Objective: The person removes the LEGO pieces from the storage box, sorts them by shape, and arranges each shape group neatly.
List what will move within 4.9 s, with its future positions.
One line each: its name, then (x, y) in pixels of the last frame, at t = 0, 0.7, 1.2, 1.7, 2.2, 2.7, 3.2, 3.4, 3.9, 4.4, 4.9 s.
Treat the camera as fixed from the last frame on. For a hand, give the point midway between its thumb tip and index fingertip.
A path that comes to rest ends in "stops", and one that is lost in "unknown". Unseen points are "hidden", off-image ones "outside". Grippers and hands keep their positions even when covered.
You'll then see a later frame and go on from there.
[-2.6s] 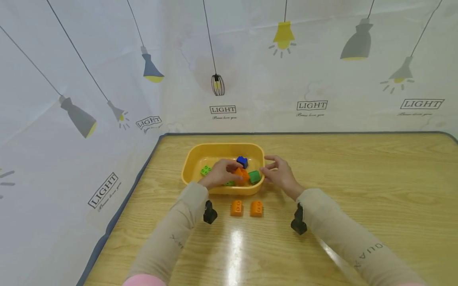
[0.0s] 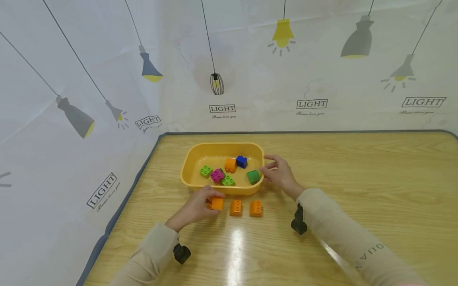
left hand: (223, 202) (222, 202) (226, 202) (224, 201) (221, 202) (219, 202) (218, 201) (216, 199) (222, 184) (228, 168) (232, 161)

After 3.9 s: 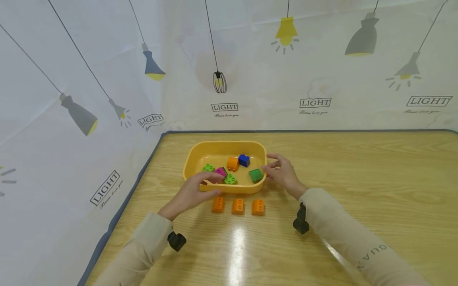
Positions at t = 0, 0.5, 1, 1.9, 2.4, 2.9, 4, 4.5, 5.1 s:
orange curved LEGO brick: (233, 164) (233, 164) (233, 164) (233, 163) (233, 163) (235, 165) (235, 164) (232, 163) (222, 170)
left hand: (224, 183) (230, 167) (234, 160) (237, 160) (237, 159) (239, 160) (238, 161) (236, 161) (228, 169)

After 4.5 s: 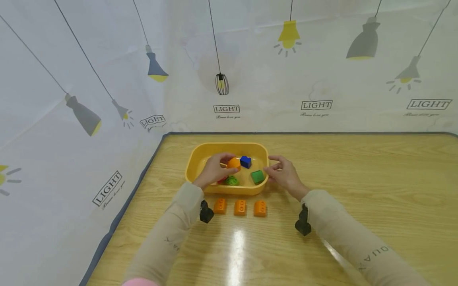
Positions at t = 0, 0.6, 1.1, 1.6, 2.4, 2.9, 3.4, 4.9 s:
orange curved LEGO brick: (234, 164) (224, 171) (215, 175) (205, 186) (195, 203) (198, 203) (199, 204) (200, 207)
left hand: (237, 163) (230, 170) (220, 173) (210, 183) (202, 198) (205, 198) (209, 198) (205, 202)

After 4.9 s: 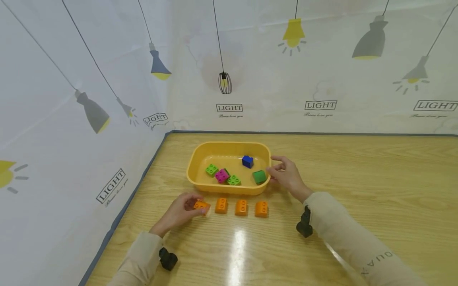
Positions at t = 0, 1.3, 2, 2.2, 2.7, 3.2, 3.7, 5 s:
left hand: (207, 202) (205, 200) (207, 200) (207, 200) (206, 199) (205, 199) (204, 199) (235, 178)

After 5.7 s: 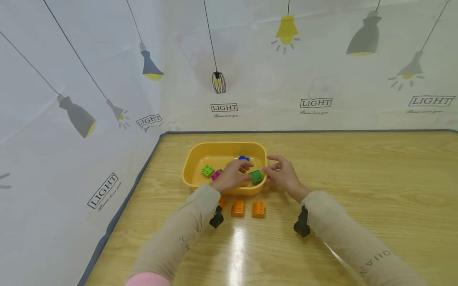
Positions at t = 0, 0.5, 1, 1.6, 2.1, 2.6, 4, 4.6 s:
dark green curved LEGO brick: (256, 177) (257, 177) (257, 176) (256, 175) (255, 177) (250, 172) (195, 178) (179, 191)
left hand: (252, 169) (257, 170) (258, 171) (258, 175) (255, 176) (251, 172) (200, 176) (182, 189)

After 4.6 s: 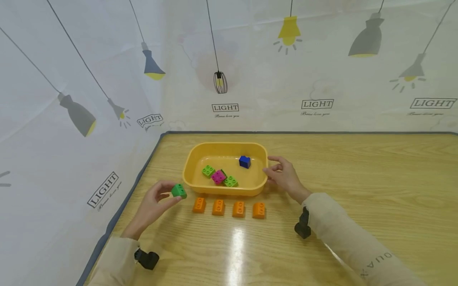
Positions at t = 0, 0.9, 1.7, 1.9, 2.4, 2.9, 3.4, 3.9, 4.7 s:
dark green curved LEGO brick: (179, 191) (178, 200) (181, 200) stops
left hand: (182, 188) (179, 198) (181, 195) (180, 194) (181, 197) (183, 194) (187, 195) stops

